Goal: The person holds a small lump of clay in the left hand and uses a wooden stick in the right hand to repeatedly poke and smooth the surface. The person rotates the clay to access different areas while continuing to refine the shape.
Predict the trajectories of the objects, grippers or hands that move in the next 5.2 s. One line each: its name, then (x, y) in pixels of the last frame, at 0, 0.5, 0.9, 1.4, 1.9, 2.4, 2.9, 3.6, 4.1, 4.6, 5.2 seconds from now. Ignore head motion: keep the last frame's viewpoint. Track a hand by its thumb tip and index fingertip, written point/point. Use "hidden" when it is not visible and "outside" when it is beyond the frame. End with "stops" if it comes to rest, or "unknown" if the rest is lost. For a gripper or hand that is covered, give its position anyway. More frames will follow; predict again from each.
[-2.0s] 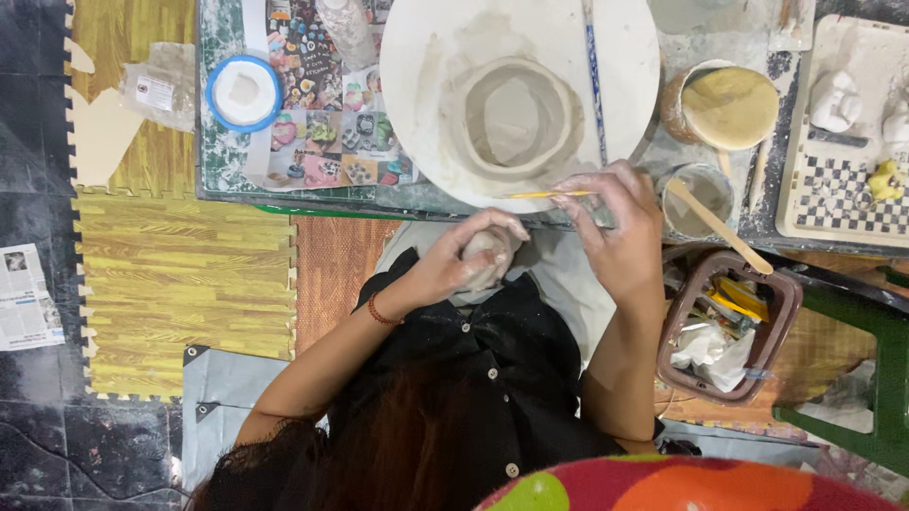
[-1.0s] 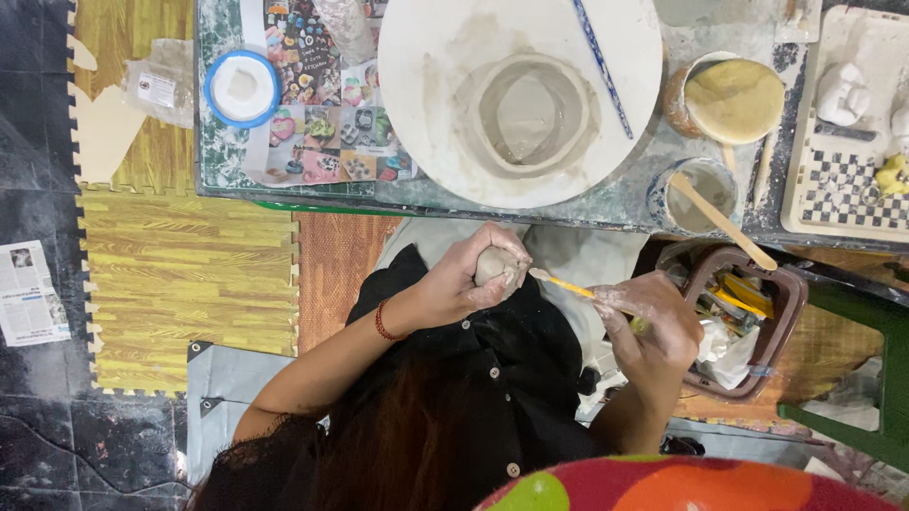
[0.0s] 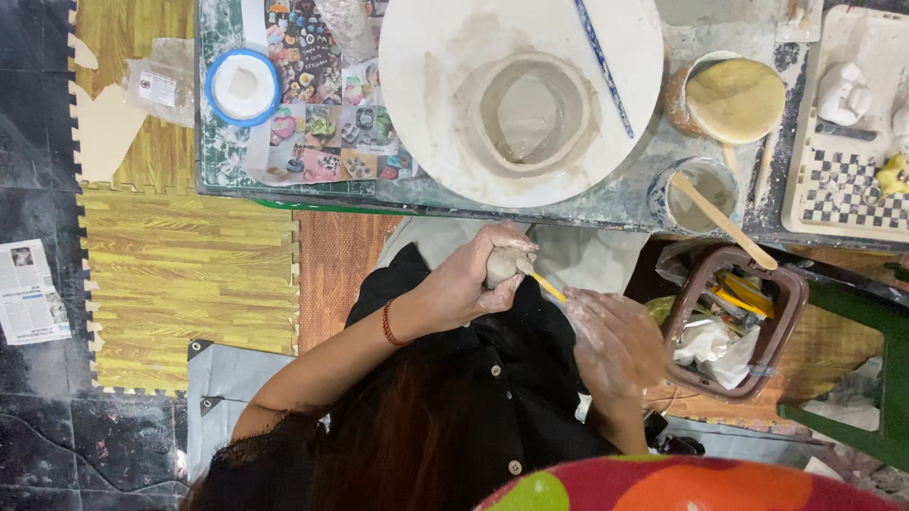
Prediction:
small gray clay lump: (506, 265) (486, 255) (486, 243) (481, 238) (481, 236) (479, 234) (481, 235) (479, 232) stops
thin yellow wooden sculpting stick: (560, 295) (581, 218) (564, 184) (564, 173) (556, 179) (595, 175) (558, 177) (608, 174) (558, 182) (604, 178) (570, 171)
left hand: (516, 287)/(521, 246) (506, 264)/(509, 211) (509, 244)/(515, 201) (504, 237)/(508, 199) (502, 237)/(512, 206) stops
right hand: (586, 315)/(581, 307) (603, 229)/(608, 220) (588, 195)/(593, 181) (595, 181)/(596, 168) (584, 188)/(582, 179) (621, 183)/(625, 173) (580, 178)/(586, 174) (627, 172)/(636, 166) (568, 189)/(579, 183) (618, 180)/(629, 176) (593, 174)/(603, 163)

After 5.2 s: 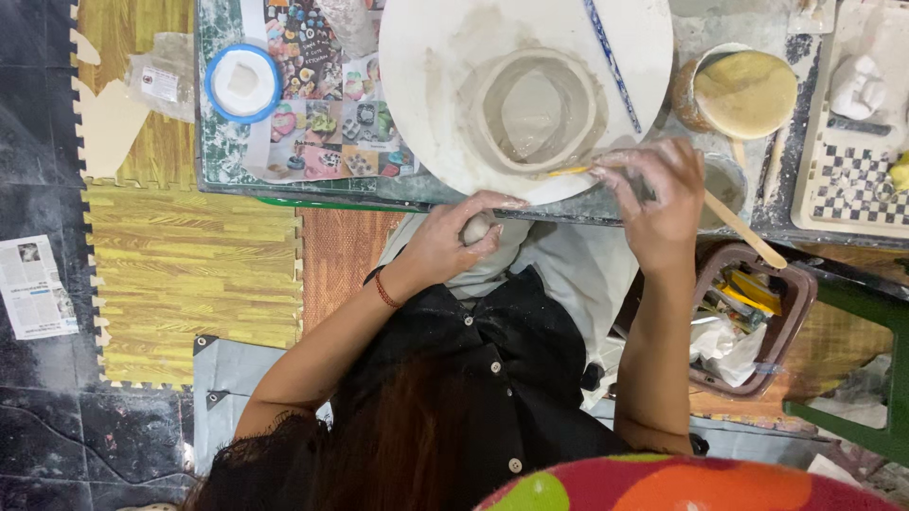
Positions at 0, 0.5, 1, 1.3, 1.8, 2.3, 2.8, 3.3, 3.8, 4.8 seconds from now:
small gray clay lump: (477, 229) (469, 226) (470, 220) (471, 218) (472, 218) (469, 223) (465, 226) (463, 232) (464, 232) (437, 244)
thin yellow wooden sculpting stick: (574, 170) (610, 165) (563, 173) (606, 166) (565, 179) (579, 201) (569, 207) (541, 198) (547, 193) (619, 187)
left hand: (500, 233)/(515, 206) (492, 230)/(508, 208) (492, 223)/(505, 205) (494, 221)/(508, 204) (493, 222)/(511, 204) (491, 230)/(509, 213) (485, 231)/(504, 218) (485, 231)/(503, 220) (483, 228)/(501, 219) (439, 228)/(465, 193)
right hand: (597, 173)/(607, 162) (623, 169)/(640, 167) (582, 176)/(592, 166) (623, 172)/(632, 164) (583, 181)/(588, 176) (597, 202)/(602, 199) (585, 209)/(586, 203) (556, 200)/(560, 194) (562, 195)/(568, 187) (638, 191)/(641, 191)

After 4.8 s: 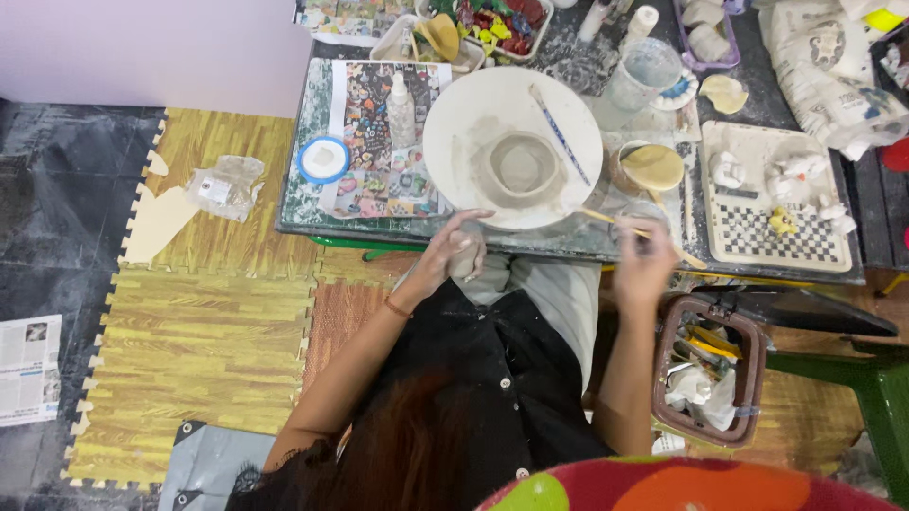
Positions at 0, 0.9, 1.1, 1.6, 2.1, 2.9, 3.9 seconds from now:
small gray clay lump: (463, 257) (510, 256) (513, 261) (514, 257) (511, 257) (511, 273) (514, 211)
thin yellow wooden sculpting stick: (608, 220) (607, 294) (600, 306) (596, 303) (585, 300) (626, 285) (620, 157)
left hand: (466, 241)/(487, 218) (524, 271)/(525, 236) (533, 277)/(533, 243) (536, 275)/(537, 240) (530, 275)/(536, 240) (508, 279)/(565, 231) (525, 226)/(523, 144)
right hand: (623, 223)/(625, 222) (618, 301)/(642, 293) (609, 315)/(621, 301) (597, 309)/(597, 296) (588, 308)/(591, 292) (633, 297)/(655, 282) (620, 159)/(629, 157)

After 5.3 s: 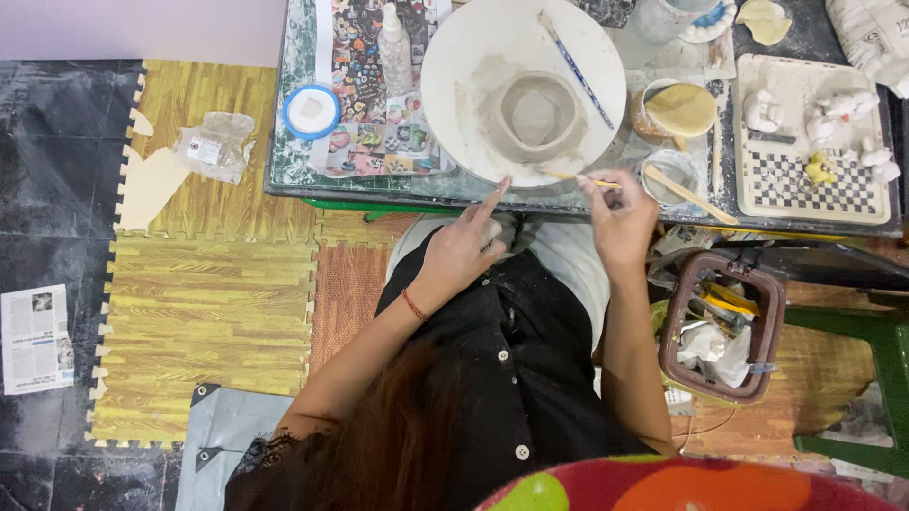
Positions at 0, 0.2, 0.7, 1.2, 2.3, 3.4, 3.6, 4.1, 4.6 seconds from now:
small gray clay lump: (491, 234) (491, 234) (490, 235) (489, 233) (464, 224) (492, 294) stops
thin yellow wooden sculpting stick: (582, 177) (565, 171) (595, 173) (592, 169) (578, 167) (580, 247) (572, 249) (567, 254) (562, 253)
left hand: (497, 243)/(501, 177) (497, 244)/(500, 179) (495, 244)/(500, 180) (496, 243)/(499, 178) (475, 236)/(467, 170) (485, 290)/(552, 241) (484, 294)/(548, 244) (483, 298)/(553, 248) (488, 298)/(545, 243)
right hand: (582, 181)/(590, 180) (567, 172)/(575, 170) (594, 174)/(601, 170) (594, 171)/(603, 167) (583, 170)/(585, 165) (594, 251)/(598, 248) (583, 258)/(592, 254) (569, 264)/(582, 258) (569, 265)/(581, 259)

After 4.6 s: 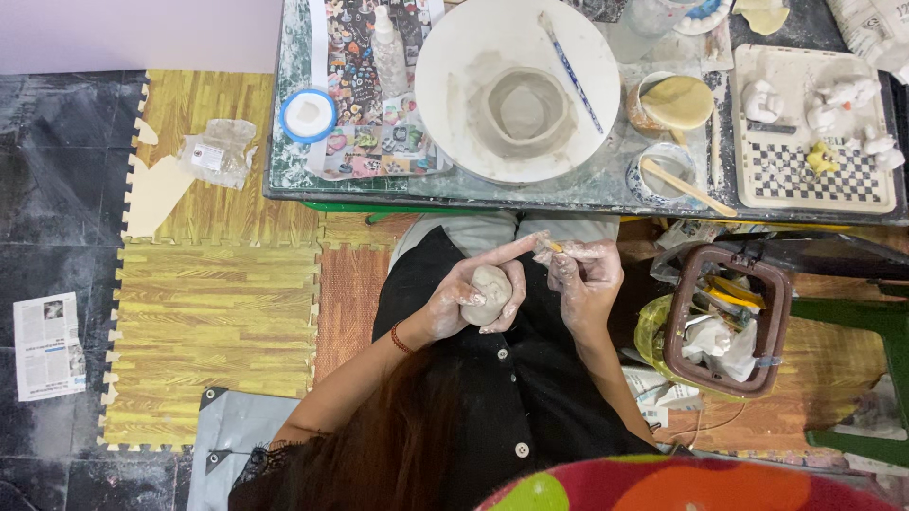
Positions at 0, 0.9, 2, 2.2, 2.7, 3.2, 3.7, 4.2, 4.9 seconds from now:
thin yellow wooden sculpting stick: (557, 247) (556, 252) (555, 255) (554, 257) (552, 258) (551, 259) (549, 257) (553, 269) (549, 261)
left hand: (481, 293)/(538, 238) (472, 288)/(524, 227) (481, 298)/(535, 256) (486, 302)/(535, 256) (478, 301)/(532, 258) (481, 299)/(532, 257) (482, 298)/(530, 255) (462, 292)/(524, 244) (475, 300)/(536, 261)
right hand: (563, 259)/(576, 252) (561, 260)/(570, 253) (552, 262)/(558, 251) stops

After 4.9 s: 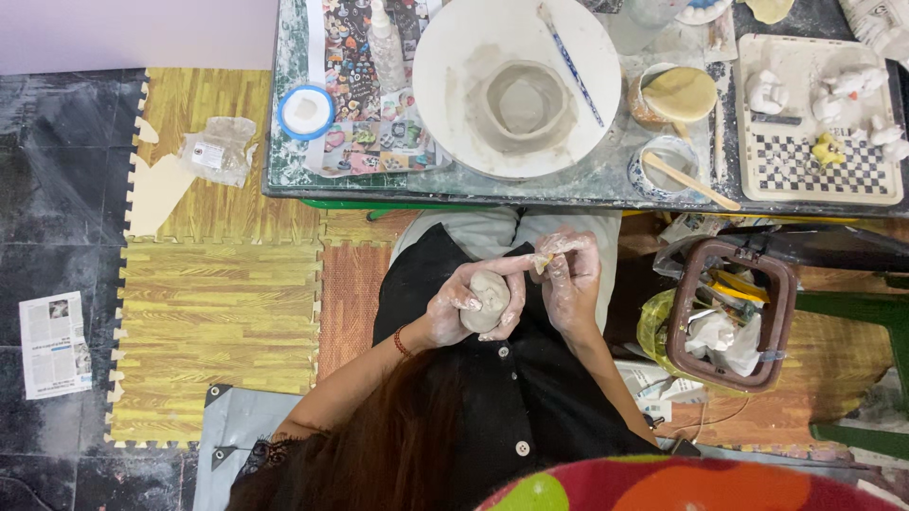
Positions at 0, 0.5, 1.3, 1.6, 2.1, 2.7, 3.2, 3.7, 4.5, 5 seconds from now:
thin yellow wooden sculpting stick: (550, 257) (547, 258) (552, 262) (555, 260) (554, 259) (552, 256) (551, 257) (570, 256) (559, 268) (558, 265)
left hand: (473, 297)/(536, 257) (476, 302)/(532, 256) (475, 292)/(541, 260) (481, 300)/(546, 266) (480, 304)/(546, 261) (479, 298)/(543, 256) (475, 296)/(536, 255) (466, 296)/(526, 234) (503, 310)/(527, 235) (510, 305)/(526, 232)
right hand: (555, 260)/(557, 253) (553, 259)/(555, 253) (563, 263)/(553, 263) (560, 255)/(556, 255) (565, 258)/(561, 253) (566, 254)/(562, 249) (566, 258)/(565, 252) (585, 265)/(596, 261) (576, 282)/(589, 276) (580, 279)/(590, 275)

